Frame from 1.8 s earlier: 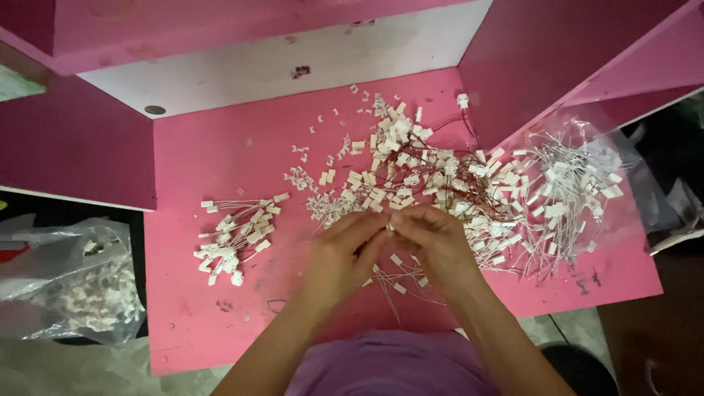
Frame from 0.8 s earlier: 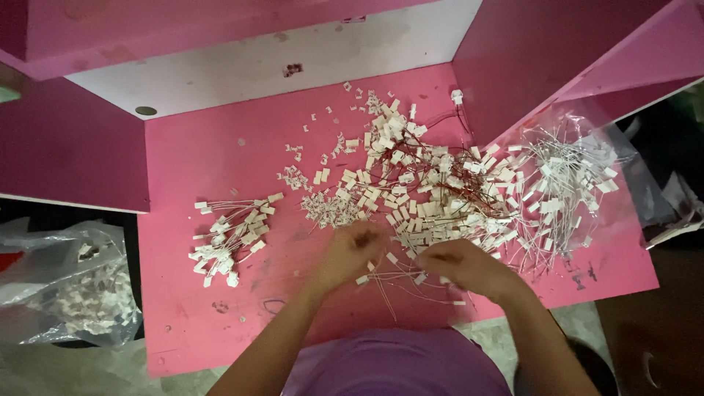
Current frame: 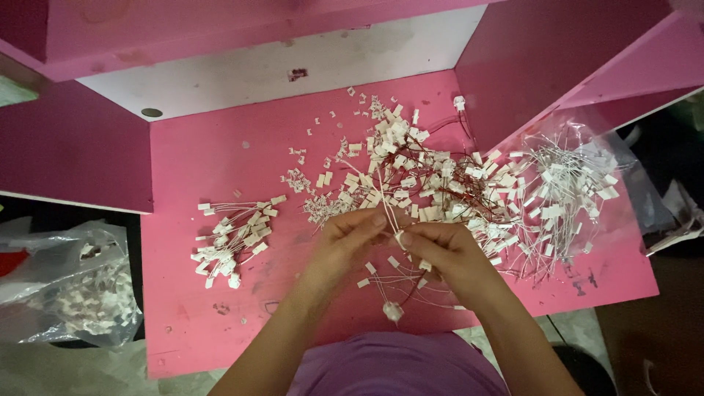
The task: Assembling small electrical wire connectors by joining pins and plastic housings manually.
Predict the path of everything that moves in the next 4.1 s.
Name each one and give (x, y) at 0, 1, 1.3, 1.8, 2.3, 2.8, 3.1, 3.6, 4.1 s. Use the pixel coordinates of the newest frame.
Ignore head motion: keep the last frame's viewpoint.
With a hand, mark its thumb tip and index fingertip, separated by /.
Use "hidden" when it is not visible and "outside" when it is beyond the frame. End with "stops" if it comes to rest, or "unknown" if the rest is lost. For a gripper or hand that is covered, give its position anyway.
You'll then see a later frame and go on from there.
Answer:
red wire lead with white plug: (407, 295) (416, 269) (424, 259) (412, 270) (409, 260) hidden hidden hidden hidden
white wire pair with connector: (386, 207) (380, 259) (383, 264) (390, 253) (404, 214) (412, 223) (403, 225) stops
left hand: (380, 218)/(399, 216) (405, 220)/(410, 226) (409, 221)/(414, 228) (404, 221)/(415, 224) (404, 222)/(411, 219) (405, 228)/(405, 234) (395, 224)/(397, 225) (397, 230)/(392, 229) (396, 229)/(393, 231)
right hand: (406, 239)/(396, 245) (435, 201)/(419, 195) (437, 204)/(431, 198) (435, 205)/(427, 199) (428, 204)/(420, 201) (424, 202)/(404, 214) (430, 205)/(412, 199) (429, 206)/(414, 206) (431, 205)/(416, 203)

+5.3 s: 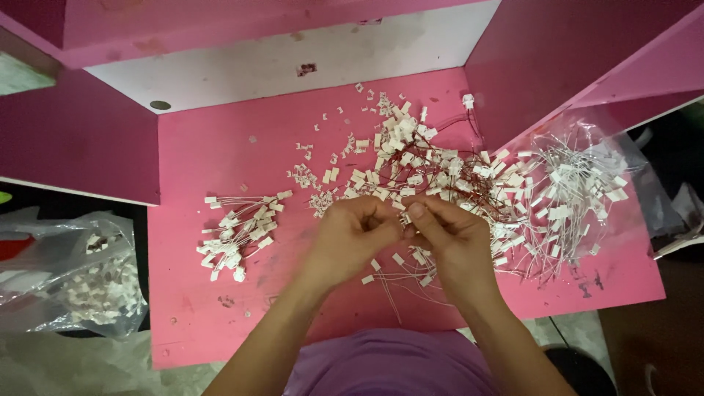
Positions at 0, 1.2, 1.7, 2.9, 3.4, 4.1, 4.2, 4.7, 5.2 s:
white wire pair with connector: (400, 223) (391, 227) (395, 225) (372, 235) (379, 240) (401, 234) (396, 235) (371, 262) (362, 317)
left hand: (396, 227)/(393, 233) (393, 233)/(383, 242) (392, 230)/(394, 233) (387, 237)/(387, 232) (374, 230)/(382, 240) (315, 216)/(311, 216) (313, 222)/(316, 219) (329, 227)/(323, 225) (361, 267)/(362, 243)
right hand: (418, 210)/(410, 200) (410, 220)/(401, 212) (415, 213)/(404, 209) (404, 221)/(393, 219) (412, 225)/(401, 223) (444, 216)/(434, 213) (445, 215)/(436, 215) (398, 240)/(391, 242) (379, 250)/(372, 266)

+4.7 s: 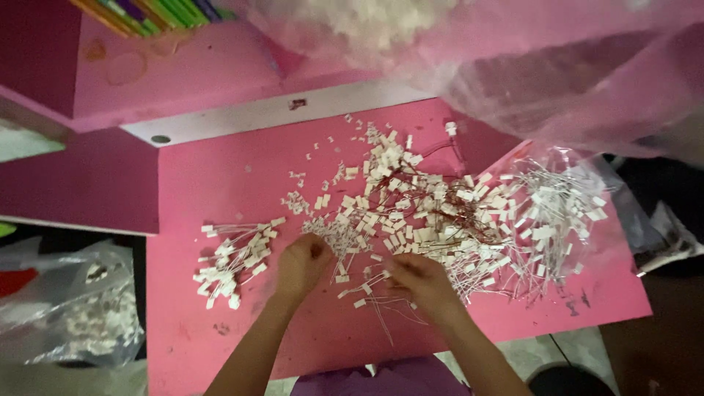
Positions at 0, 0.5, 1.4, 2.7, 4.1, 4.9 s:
white wire pair with connector: (365, 285) (351, 339) (350, 351) (270, 257) hidden hidden
left hand: (327, 249)/(322, 247) (349, 293)/(352, 270) (341, 296)/(352, 276) (277, 267)/(276, 258) (357, 286)/(357, 259) (354, 290)/(350, 275)
right hand: (391, 264)/(386, 266) (369, 276)/(363, 291) (365, 291)/(357, 294) (412, 267)/(411, 266) (379, 276)/(367, 259) (415, 245)/(424, 222)

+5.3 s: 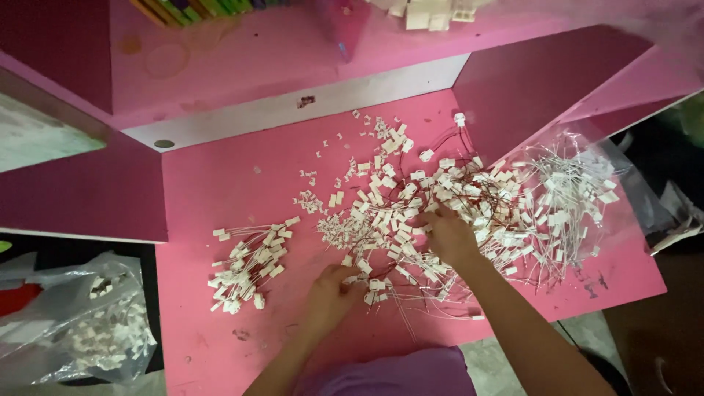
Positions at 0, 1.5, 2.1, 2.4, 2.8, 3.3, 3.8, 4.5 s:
red wire lead with white plug: hidden hidden (365, 277) (367, 278) (367, 285) (386, 283) (376, 290) (382, 263)
handful of white plastic housings: hidden (410, 290) (388, 306) (388, 319) (392, 329) (410, 315) (433, 298) hidden
left hand: (362, 286)/(357, 271) (349, 287)/(346, 263) (347, 278)/(346, 273) (360, 267)/(363, 271) (370, 262)/(374, 271) (393, 274)/(395, 269) (389, 269)/(395, 269) (381, 269)/(375, 275)
right hand: (430, 234)/(416, 222) (395, 260)/(385, 265) (374, 275)/(368, 277) (366, 287)/(363, 300) (362, 308)/(367, 316) (406, 261)/(397, 261) (420, 251)/(408, 256) (403, 257)/(396, 270)

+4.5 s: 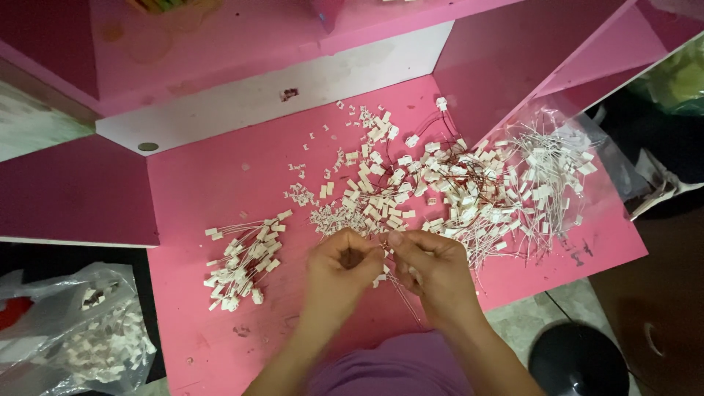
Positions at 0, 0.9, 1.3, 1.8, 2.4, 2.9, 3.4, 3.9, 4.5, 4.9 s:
red wire lead with white plug: (377, 246) (369, 257) (368, 257) (373, 261) (380, 265) (377, 264) (376, 258) (374, 252) stops
handful of white plastic housings: hidden (424, 272) (428, 285) (427, 284) (425, 284) (427, 283) (424, 280) (409, 286) stops
left hand: (377, 252)/(371, 259) (370, 258)/(368, 261) (368, 256)/(368, 260) (372, 264)/(369, 265) (377, 272)/(368, 271) (372, 270)/(366, 271) (371, 259)/(366, 260) (372, 256)/(371, 257) (369, 252)/(366, 250) (369, 246)/(369, 245)
right hand: (397, 238)/(392, 252) (411, 242)/(388, 225) (408, 248)/(390, 248) (411, 244)/(399, 267) (410, 243)/(398, 263) (409, 243)/(398, 268) (406, 242)/(398, 262) (394, 243)/(390, 261) (393, 249)/(385, 271) (388, 240)/(375, 238)

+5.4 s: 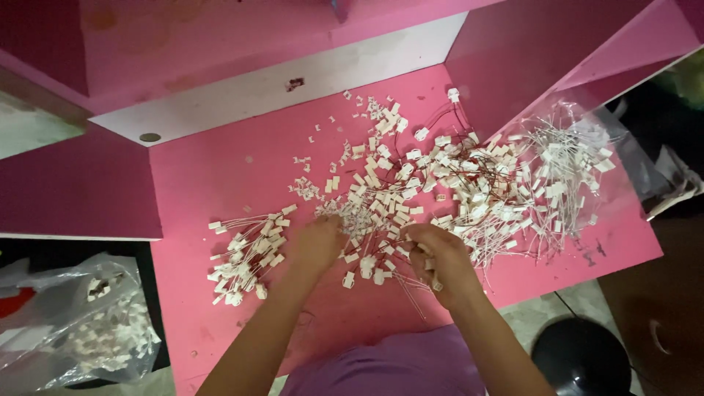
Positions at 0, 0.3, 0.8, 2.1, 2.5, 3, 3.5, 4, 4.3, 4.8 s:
red wire lead with white plug: (382, 251) (381, 253) (372, 257) (382, 258) (381, 271) (383, 254) (368, 303) (371, 318) (382, 299) (401, 268)
handful of white plastic housings: (430, 267) (423, 268) (410, 273) (425, 281) (427, 277) (423, 284) (417, 292) (415, 297) hidden hidden
white wire pair with connector: hidden hidden hidden hidden hidden (373, 218) (381, 219) (374, 225) (377, 224) (400, 221)
left hand: (346, 239)/(334, 236) (345, 232)/(338, 228) (372, 246)/(381, 230) (385, 256)/(390, 242) (349, 208)/(339, 204) (369, 221)/(368, 218) (375, 207)/(379, 198) (368, 206)/(380, 205) (374, 209)/(383, 210) (393, 229)/(396, 231)
right hand: (414, 232)/(407, 238) (401, 240)/(394, 242) (386, 235)/(384, 248) (395, 239)/(394, 245) (399, 237)/(399, 251) (387, 229)/(382, 217) (382, 251)/(370, 253) (379, 261)/(368, 262) (397, 247)/(386, 239) (424, 225)/(417, 216)

